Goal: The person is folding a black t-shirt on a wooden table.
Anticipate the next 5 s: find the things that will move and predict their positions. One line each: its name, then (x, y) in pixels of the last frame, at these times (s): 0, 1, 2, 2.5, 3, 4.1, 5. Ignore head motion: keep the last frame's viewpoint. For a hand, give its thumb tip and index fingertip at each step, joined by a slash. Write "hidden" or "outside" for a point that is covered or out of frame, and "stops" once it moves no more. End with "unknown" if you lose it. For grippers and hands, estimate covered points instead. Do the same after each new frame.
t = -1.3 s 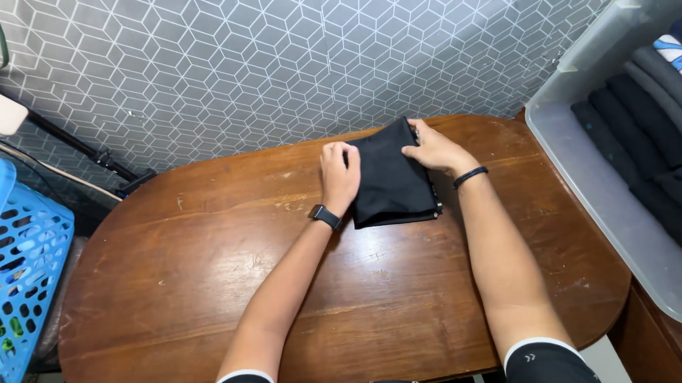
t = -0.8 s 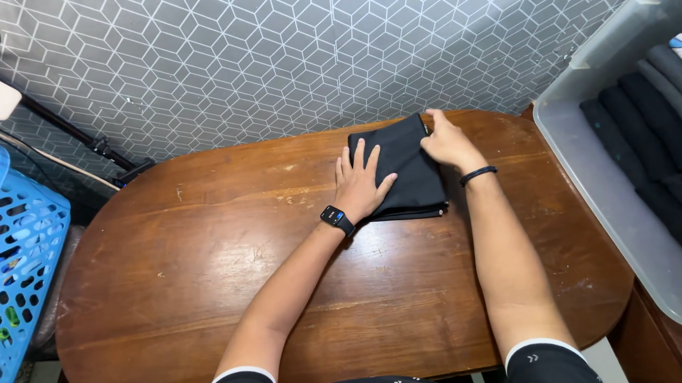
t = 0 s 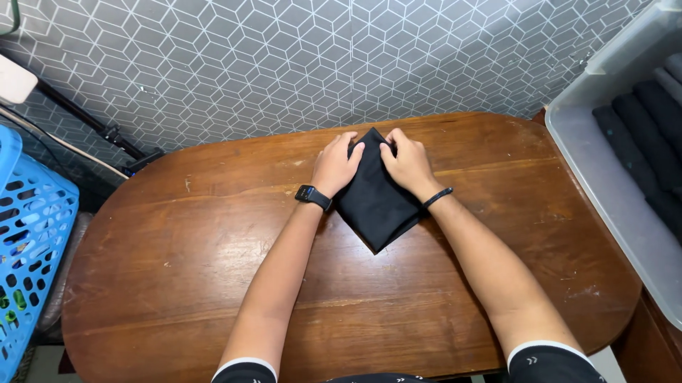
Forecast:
folded black t-shirt: (375, 194) (372, 188) (388, 206) (388, 205) (392, 209) (372, 207) (401, 179)
left hand: (361, 145)/(355, 135) (384, 217)/(383, 182) (386, 247)/(385, 241) (400, 276)/(400, 256) (369, 198)/(359, 195) (368, 155)/(364, 154) (366, 163)/(371, 128)
right hand: (383, 143)/(390, 142) (385, 145)/(395, 151) (375, 153)/(398, 148) (381, 151)/(399, 153) (385, 151)/(399, 156) (376, 153)/(383, 158) (401, 145)/(403, 136)

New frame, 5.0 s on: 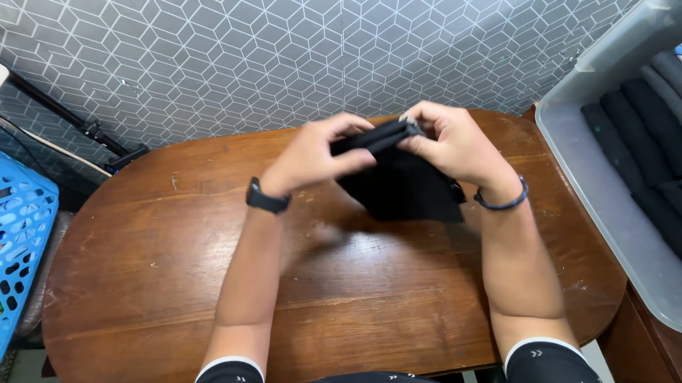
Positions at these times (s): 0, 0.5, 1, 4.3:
folded black t-shirt: (400, 173) (389, 192) (379, 143) hidden
left hand: (364, 157)/(369, 121) (390, 168)/(383, 151) (342, 99)/(341, 91) (453, 186)/(454, 188)
right hand: (400, 139)/(402, 130) (425, 142)/(406, 152) (425, 103)/(379, 117) unknown

